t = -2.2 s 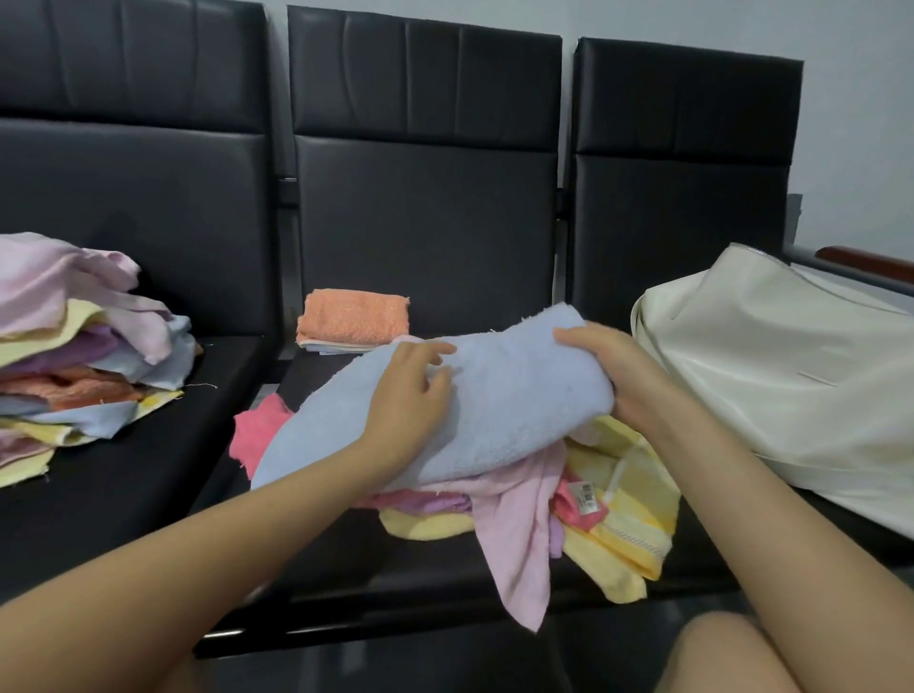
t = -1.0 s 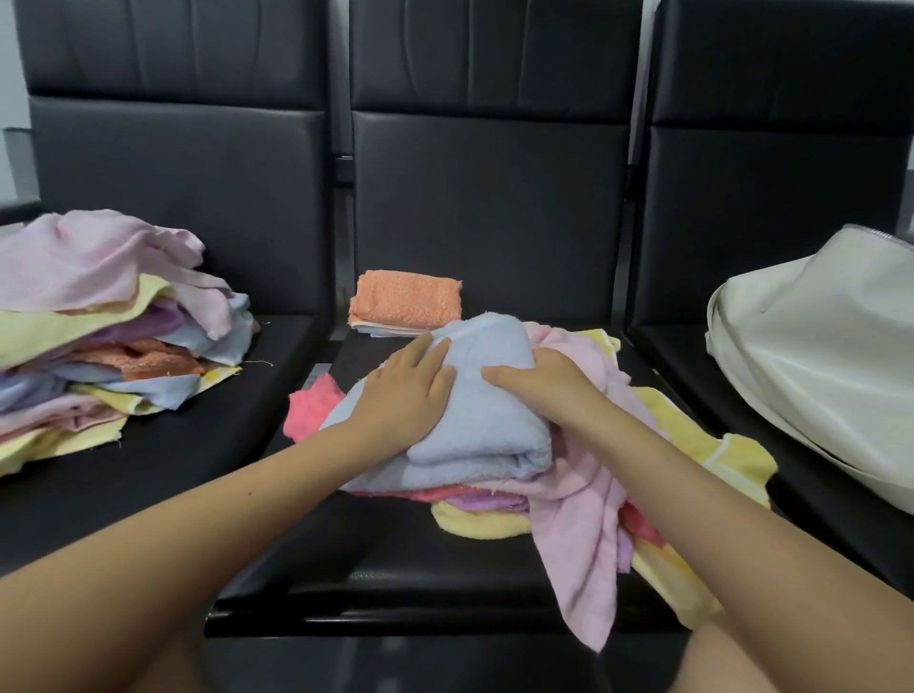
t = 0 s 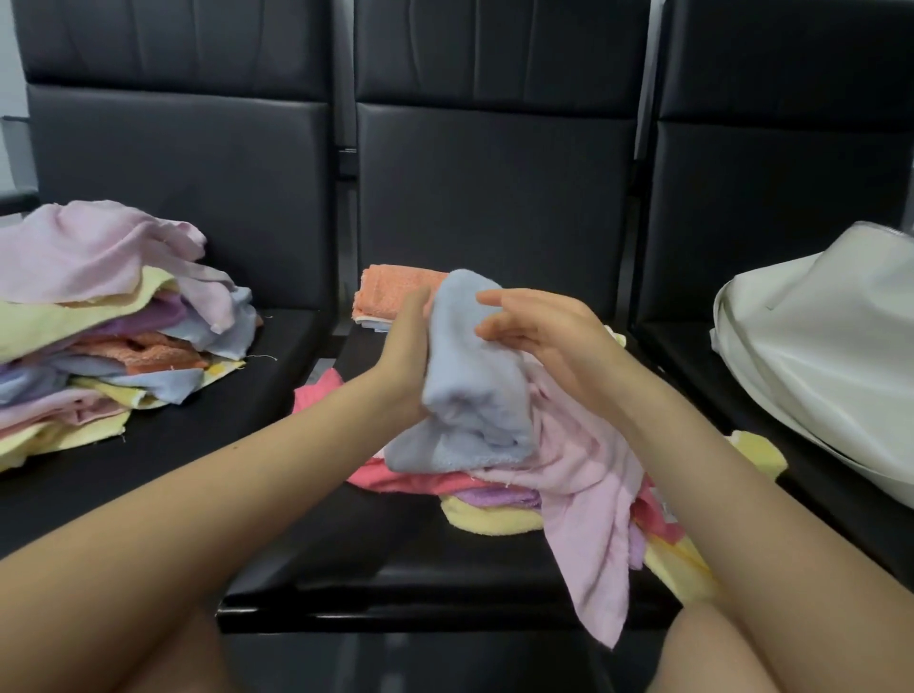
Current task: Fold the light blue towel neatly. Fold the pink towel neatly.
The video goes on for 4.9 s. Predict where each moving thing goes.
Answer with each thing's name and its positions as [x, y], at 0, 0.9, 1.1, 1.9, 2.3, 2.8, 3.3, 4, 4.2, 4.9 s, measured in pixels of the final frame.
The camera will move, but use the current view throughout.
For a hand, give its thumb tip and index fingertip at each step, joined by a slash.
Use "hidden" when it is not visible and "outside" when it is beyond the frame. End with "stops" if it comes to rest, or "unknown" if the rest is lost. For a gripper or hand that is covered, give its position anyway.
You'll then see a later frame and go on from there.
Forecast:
light blue towel: [468, 379] [427, 397] [463, 340] [442, 238] [416, 267] [422, 268] [435, 268] stops
light pink towel: [561, 433] [561, 433] [561, 433] [561, 433] [561, 433] [561, 433] [531, 399] [504, 338] [495, 355] [473, 377]
left hand: [443, 295]/[484, 318] [393, 345]/[393, 367] [425, 298]/[424, 310] [400, 231]/[387, 230] [378, 257]/[362, 237] [403, 267]/[392, 264] [509, 413]/[487, 395] [413, 270]/[433, 277] [415, 293]/[428, 309] [416, 325]/[423, 336]
right hand: [498, 302]/[476, 304] [429, 366]/[434, 373] [457, 318]/[443, 306] [480, 251]/[486, 257] [453, 258]/[463, 246] [503, 249]/[499, 259] [577, 387]/[602, 390] [601, 319]/[580, 327] [573, 319]/[595, 308] [504, 356]/[518, 371]

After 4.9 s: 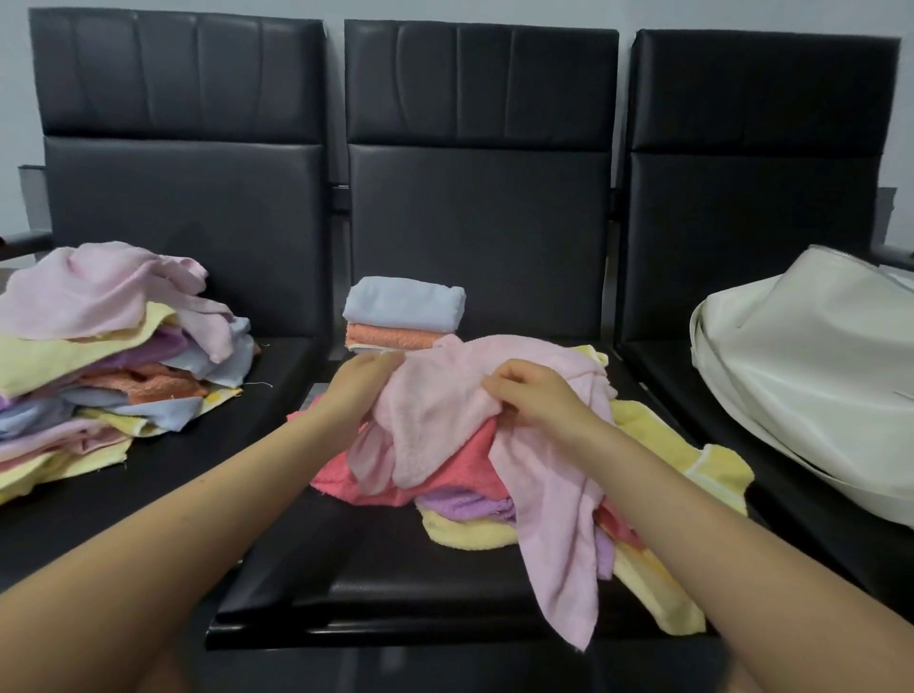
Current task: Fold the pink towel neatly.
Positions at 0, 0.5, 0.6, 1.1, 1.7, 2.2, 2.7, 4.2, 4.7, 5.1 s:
light pink towel: [450, 400] [487, 392] [482, 394] [464, 402] [492, 408] [509, 377] [545, 481] [493, 502] stops
left hand: [400, 352]/[407, 361] [447, 374]/[413, 356] [437, 375]/[400, 376] [414, 352]/[421, 360] [433, 373]/[426, 380] [434, 316]/[446, 321] [424, 407]/[420, 391] [386, 357]/[378, 396] [417, 350]/[406, 368] [362, 335]/[360, 345]
right hand: [482, 379]/[495, 393] [595, 345]/[582, 356] [566, 351]/[557, 362] [515, 399]/[521, 411] [533, 359]/[535, 367] [643, 315]/[617, 327] [715, 369]/[721, 397] [455, 390]/[483, 431] [478, 397]/[483, 378] [448, 413]/[439, 412]

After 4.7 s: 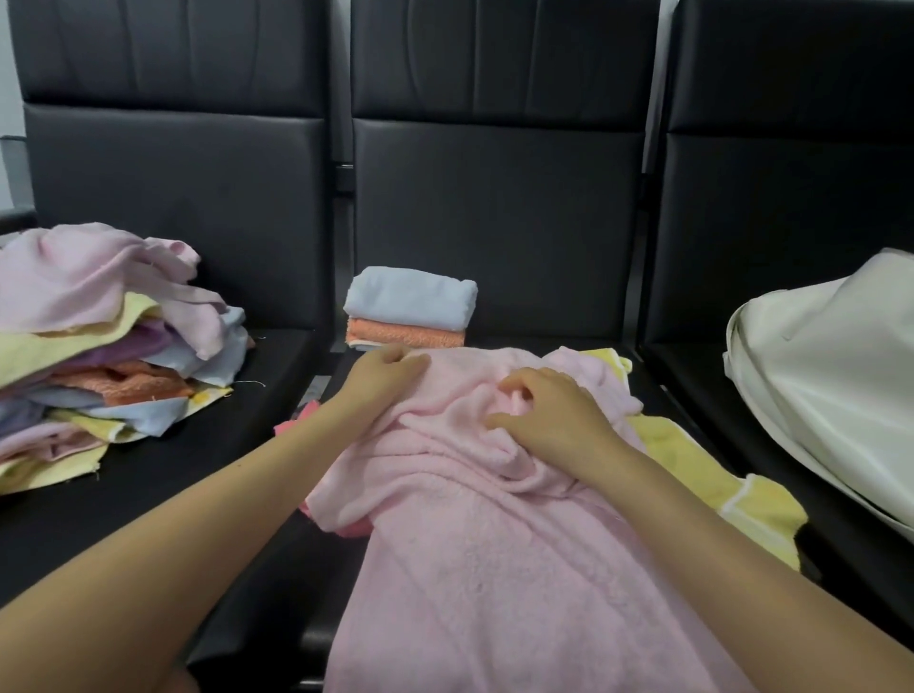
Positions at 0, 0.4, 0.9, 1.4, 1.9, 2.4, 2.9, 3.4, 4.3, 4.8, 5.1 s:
light pink towel: [500, 514] [494, 516] [507, 523] [510, 514] [509, 521] [510, 521] [536, 546] [523, 577] [490, 442] stops
left hand: [423, 354]/[409, 374] [361, 337]/[358, 349] unknown
right hand: [489, 412]/[496, 389] [455, 434]/[444, 433] [534, 395]/[542, 399] [544, 391]/[567, 405] [585, 403]/[588, 410] [603, 368]/[601, 372] [616, 356]/[626, 346] [606, 686]/[619, 627] [559, 380]/[570, 392] [505, 519]/[516, 491] [569, 482]/[551, 469]

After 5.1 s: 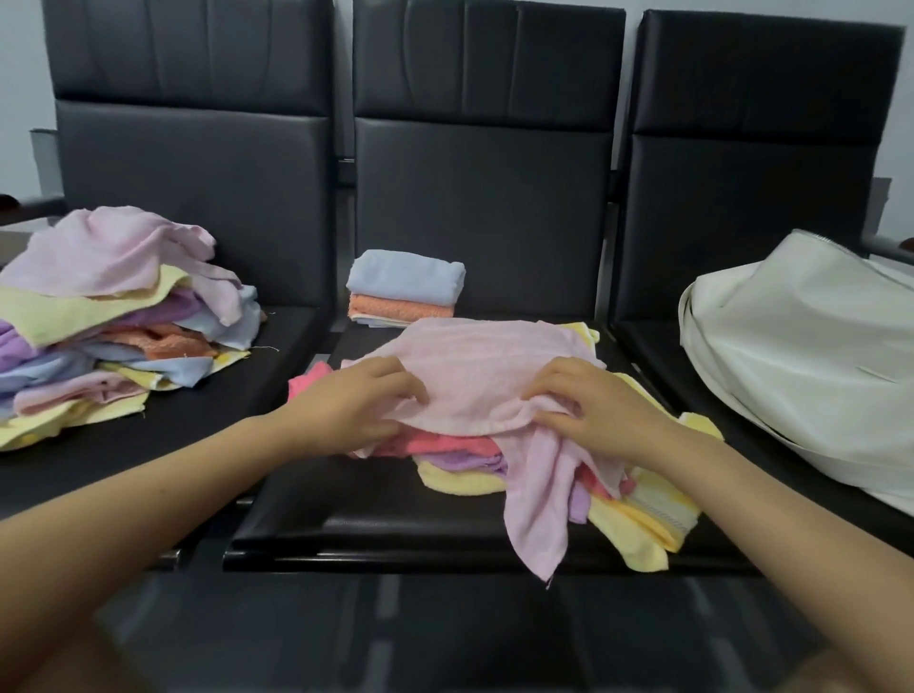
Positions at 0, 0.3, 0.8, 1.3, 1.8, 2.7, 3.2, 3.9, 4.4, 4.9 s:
light pink towel: [471, 383] [473, 374] [463, 377] [479, 387] [487, 410] [487, 413] [486, 414] [483, 406] [496, 192] [483, 264]
left hand: [404, 424]/[423, 400] [400, 315]/[384, 347] [402, 304]/[413, 320] [442, 317]/[439, 348] [405, 345]/[390, 367] [394, 352]/[371, 374] [382, 379]/[361, 390] [357, 338]/[367, 335] outside outside
right hand: [534, 408]/[520, 400] [554, 346]/[573, 369] [524, 330]/[524, 340] [527, 313]/[534, 336] [561, 347]/[588, 370] [593, 382]/[601, 407] [585, 371]/[584, 391] [591, 365]/[593, 384] outside/[720, 25] outside

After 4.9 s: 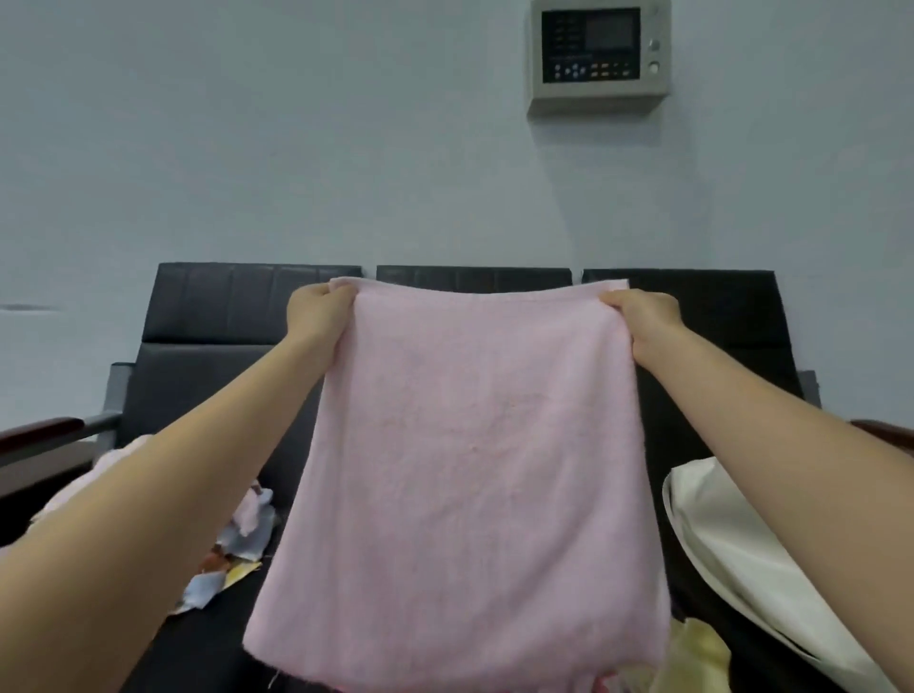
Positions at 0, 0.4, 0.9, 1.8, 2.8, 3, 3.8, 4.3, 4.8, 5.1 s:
light pink towel: [478, 486] [480, 634] [481, 678] [482, 627] [472, 638] [471, 627] [486, 595] [480, 668] [479, 611] [477, 578]
left hand: [349, 289]/[353, 298] [370, 481]/[378, 479] [401, 534]/[393, 524] outside outside outside [400, 556]/[398, 579] outside [364, 546]/[362, 562] [372, 504]/[377, 519]
right hand: [597, 300]/[605, 299] [578, 488]/[583, 496] [539, 523]/[557, 501] [615, 662]/[612, 660] outside outside [592, 552]/[579, 558] outside [576, 525]/[574, 544] [571, 491]/[560, 501]

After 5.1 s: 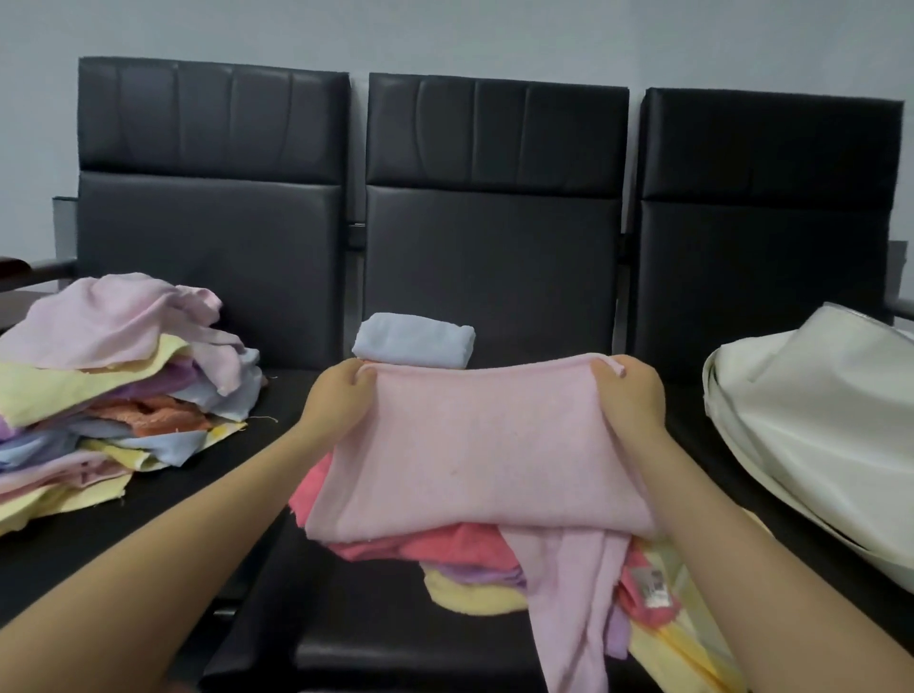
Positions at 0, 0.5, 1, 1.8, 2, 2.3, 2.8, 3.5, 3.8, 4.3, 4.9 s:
light pink towel: [486, 450] [484, 459] [518, 458] [523, 457] [502, 451] [470, 464] [463, 463] [468, 461] [515, 449] [445, 451] [437, 456]
left hand: [365, 367]/[372, 383] [379, 415]/[378, 404] [509, 425]/[512, 398] [508, 440]/[510, 427] [464, 405]/[486, 405] [437, 391]/[456, 402] [439, 411]/[444, 386] [420, 381]/[433, 375] [461, 385]/[474, 391] [419, 375]/[446, 393] [409, 419]/[402, 437]
right hand: [606, 362]/[591, 374] [583, 417]/[584, 428] [602, 439]/[598, 460] [607, 437]/[616, 436] [585, 367]/[589, 378] [484, 379]/[469, 396] [475, 422]/[478, 399] [485, 426]/[501, 435] [557, 404]/[561, 412] [454, 390]/[445, 401] [431, 428]/[450, 434]

